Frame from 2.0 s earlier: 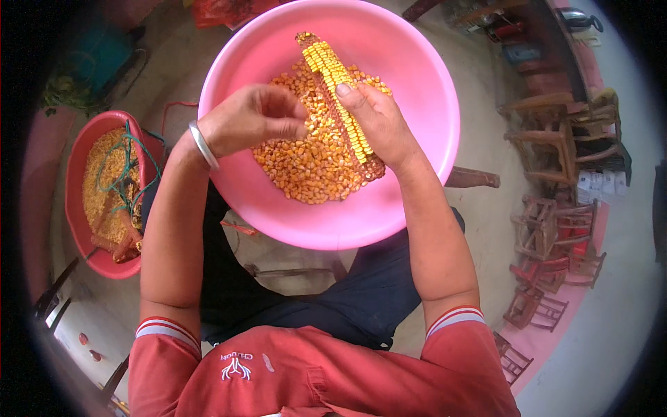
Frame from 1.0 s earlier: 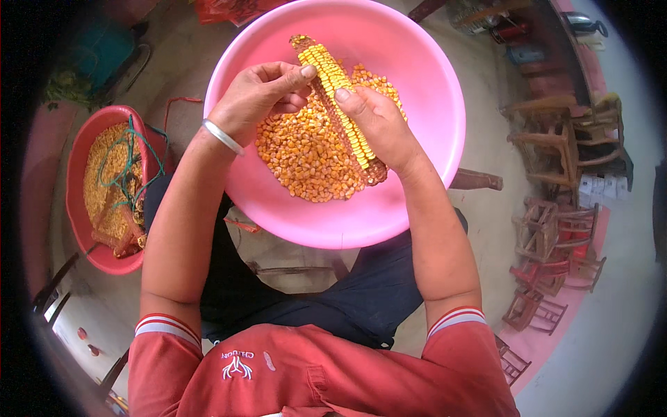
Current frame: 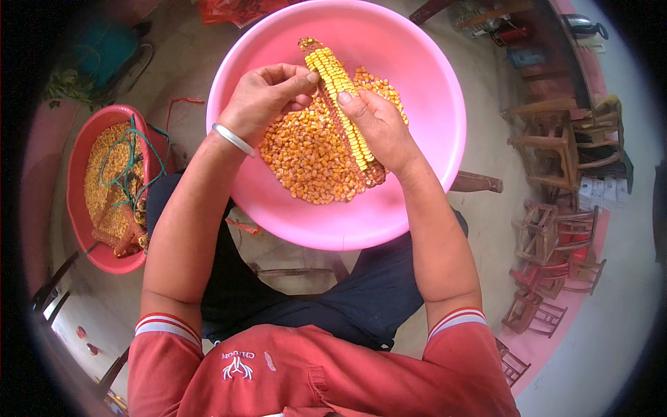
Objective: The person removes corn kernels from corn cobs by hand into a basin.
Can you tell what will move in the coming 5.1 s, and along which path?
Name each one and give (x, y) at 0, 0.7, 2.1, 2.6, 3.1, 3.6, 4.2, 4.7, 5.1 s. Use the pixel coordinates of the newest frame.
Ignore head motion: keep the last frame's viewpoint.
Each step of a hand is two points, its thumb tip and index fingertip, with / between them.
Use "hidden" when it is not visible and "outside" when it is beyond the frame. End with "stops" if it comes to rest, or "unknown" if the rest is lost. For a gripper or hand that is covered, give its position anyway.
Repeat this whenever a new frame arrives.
partly shelled yellow corn cob: (343, 112) (344, 113) (344, 114) (342, 118) (337, 120) (341, 119) (349, 134) (365, 116) (357, 133)
left hand: (313, 71)/(310, 81) (312, 85)/(307, 84) (311, 68)/(308, 72) (309, 76)/(305, 73) (304, 60)/(312, 76) (300, 66)/(317, 69) (309, 126)/(332, 103) (289, 81)/(295, 67) (324, 148)/(335, 99)
right hand: (343, 94)/(335, 111) (350, 87)/(332, 110) (348, 97)/(334, 113) (349, 93)/(330, 116) (342, 101)/(330, 122) (351, 95)/(327, 113) (344, 106)/(339, 137) (387, 112)/(361, 118) (376, 95)/(348, 119)

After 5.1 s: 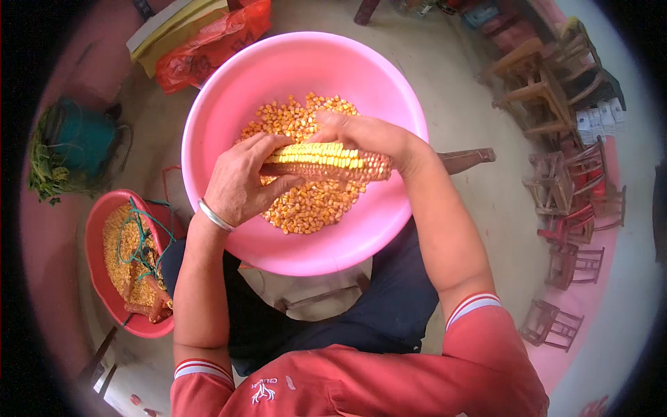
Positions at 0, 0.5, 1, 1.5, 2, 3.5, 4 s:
partly shelled yellow corn cob: (318, 162) (284, 126) (288, 129) (288, 134) (287, 134) (287, 146) (291, 141)
left hand: (294, 185)/(288, 138) (292, 157)/(272, 140) (298, 163)/(278, 151) (296, 162)/(274, 151) (302, 163)/(285, 159) (272, 137)/(290, 157) (273, 139)/(288, 150)
right hand: (319, 122)/(308, 150) (334, 87)/(329, 124) (320, 105)/(322, 127) (319, 97)/(326, 128) (321, 109)/(335, 93) (319, 100)/(321, 93) (326, 103)/(334, 86)

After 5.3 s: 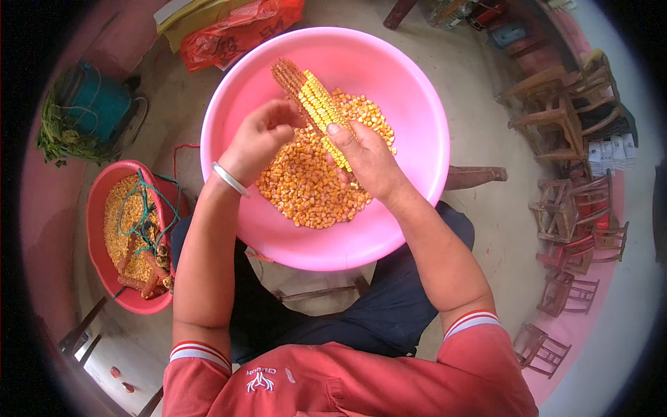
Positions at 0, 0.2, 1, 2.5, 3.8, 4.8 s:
left hand: (293, 113)/(296, 113) (312, 131)/(309, 123) (323, 143)/(318, 138) (322, 139)/(316, 145) stops
right hand: (333, 125)/(328, 145) (341, 119)/(325, 143) (344, 114)/(320, 137) (334, 117)/(332, 138) (348, 100)/(328, 114) (328, 109)/(321, 131)

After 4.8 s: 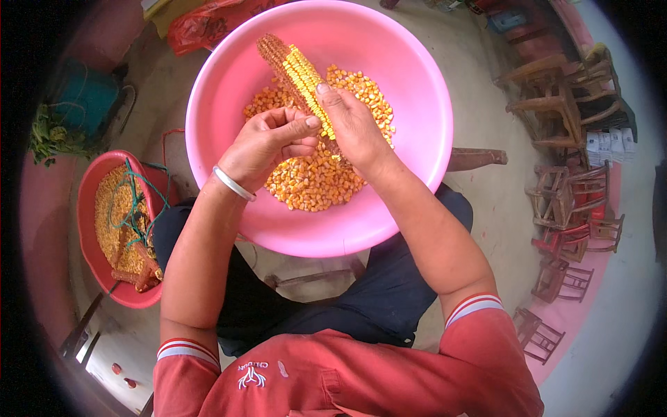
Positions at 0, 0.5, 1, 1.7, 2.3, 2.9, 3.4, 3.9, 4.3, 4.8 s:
partly shelled yellow corn cob: (308, 92) (309, 91) (313, 91) (296, 100) stops
left hand: (312, 119)/(308, 123) (310, 123)/(310, 121) (312, 127)/(311, 121) (260, 75)/(262, 86) (268, 89)/(270, 92) (266, 86)/(275, 89) (268, 93)/(266, 96) (272, 97)/(269, 93) (280, 101)/(275, 92) (277, 101)/(278, 107)
right hand: (323, 84)/(315, 108) (326, 82)/(316, 107) (329, 81)/(314, 105) (306, 103)/(320, 120) (312, 106)/(322, 125) (309, 108)/(325, 123) (309, 107)/(330, 123) (307, 111)/(324, 126) (311, 104)/(321, 123) (312, 105)/(323, 119)

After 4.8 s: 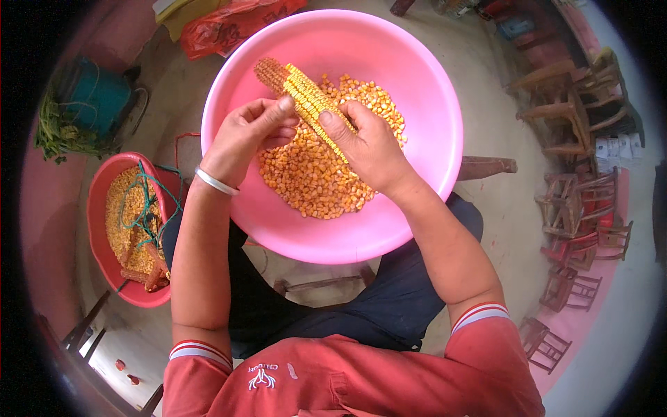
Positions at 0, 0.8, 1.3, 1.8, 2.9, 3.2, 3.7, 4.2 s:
left hand: (291, 110)/(291, 116) (300, 138)/(296, 131) (280, 109)/(287, 113) (285, 111)/(285, 115) (292, 106)/(294, 110) (284, 105)/(289, 110) (311, 141)/(311, 141) (294, 111)/(294, 117)
right hand: (325, 114)/(336, 128) (317, 123)/(340, 127) (316, 125)/(334, 126) (313, 125)/(336, 129) (320, 116)/(337, 120) (315, 120)/(336, 123) (329, 107)/(334, 113) (318, 121)/(335, 124)

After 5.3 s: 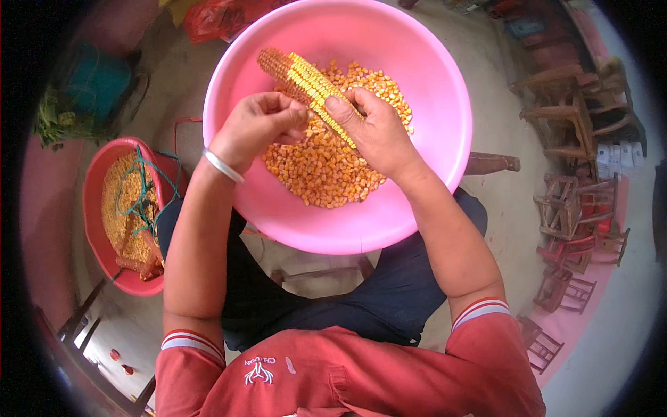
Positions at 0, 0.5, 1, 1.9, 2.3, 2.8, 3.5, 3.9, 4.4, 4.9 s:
partly shelled yellow corn cob: (316, 95) (319, 96) (329, 79) (327, 88) (321, 86) (326, 90) (317, 86) (323, 93) (315, 88) (324, 89)
left hand: (299, 109)/(300, 110) (314, 134)/(304, 105) (341, 116)/(316, 99) (334, 126)/(317, 97) (327, 123)/(310, 95) (330, 127)/(316, 97) (325, 127)/(306, 101) (330, 135)/(312, 104) (324, 128)/(303, 102) (330, 131)/(311, 99)
right hand: (330, 102)/(340, 110) (388, 63)/(386, 71) (333, 80)/(334, 102) (338, 90)/(339, 103) (333, 101)/(333, 102) (338, 86)/(340, 104) (334, 101)/(343, 106) (340, 89)/(339, 106) (339, 111)/(344, 113) (338, 91)/(339, 101)

